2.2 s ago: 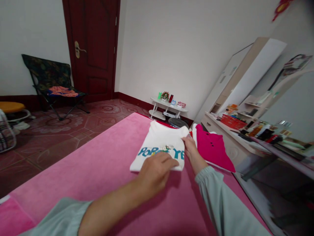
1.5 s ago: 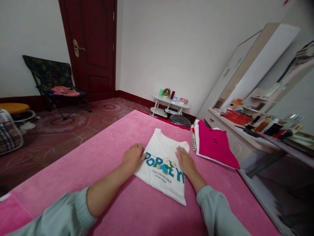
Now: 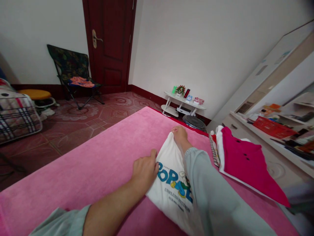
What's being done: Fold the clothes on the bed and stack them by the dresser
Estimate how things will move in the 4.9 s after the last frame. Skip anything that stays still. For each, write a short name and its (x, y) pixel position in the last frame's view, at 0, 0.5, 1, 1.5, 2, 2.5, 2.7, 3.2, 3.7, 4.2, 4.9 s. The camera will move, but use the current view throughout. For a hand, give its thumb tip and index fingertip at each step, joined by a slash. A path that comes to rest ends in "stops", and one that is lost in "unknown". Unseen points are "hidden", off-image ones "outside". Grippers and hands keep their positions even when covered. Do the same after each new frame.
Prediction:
white Popeye T-shirt: (173, 177) (180, 184) (183, 181) (183, 181) (183, 181) (183, 181) (182, 184) (180, 181) (181, 197) (174, 193) (175, 196)
left hand: (156, 164)/(154, 157) (156, 163)/(155, 155) (170, 172)/(170, 170) (180, 155)/(174, 142) (174, 153)/(169, 142) (163, 191)/(162, 169) (153, 196)/(157, 181) (161, 183)/(163, 165) (183, 194)/(181, 174) (166, 142)/(161, 134) (164, 147)/(159, 141)
right hand: (173, 132)/(171, 132) (172, 155)/(170, 142) (200, 177)/(199, 164) (195, 163)/(202, 154) (200, 164)/(210, 159) outside/(188, 212) outside (200, 201)/(198, 182) (198, 198)/(200, 178) (184, 190)/(179, 174) (188, 197)/(183, 185)

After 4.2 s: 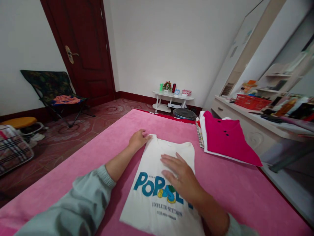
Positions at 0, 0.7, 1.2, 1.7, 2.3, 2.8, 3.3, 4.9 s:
white Popeye T-shirt: (163, 180) (164, 183) (166, 183) (185, 191) (182, 190) (218, 173) (229, 134) (225, 137)
left hand: (151, 137)/(146, 132) (149, 142)/(144, 137) (154, 167)/(149, 166) (189, 178)/(192, 175) (188, 154)/(187, 146) (170, 141)/(172, 138) (172, 144)/(176, 143) (173, 145)/(177, 145)
right hand: (164, 174)/(160, 162) (167, 179)/(164, 170) (188, 176)/(190, 176) (185, 172)/(189, 161) (183, 179)/(183, 161) (224, 158)/(224, 143) (231, 129)/(229, 125) (246, 136)/(248, 130)

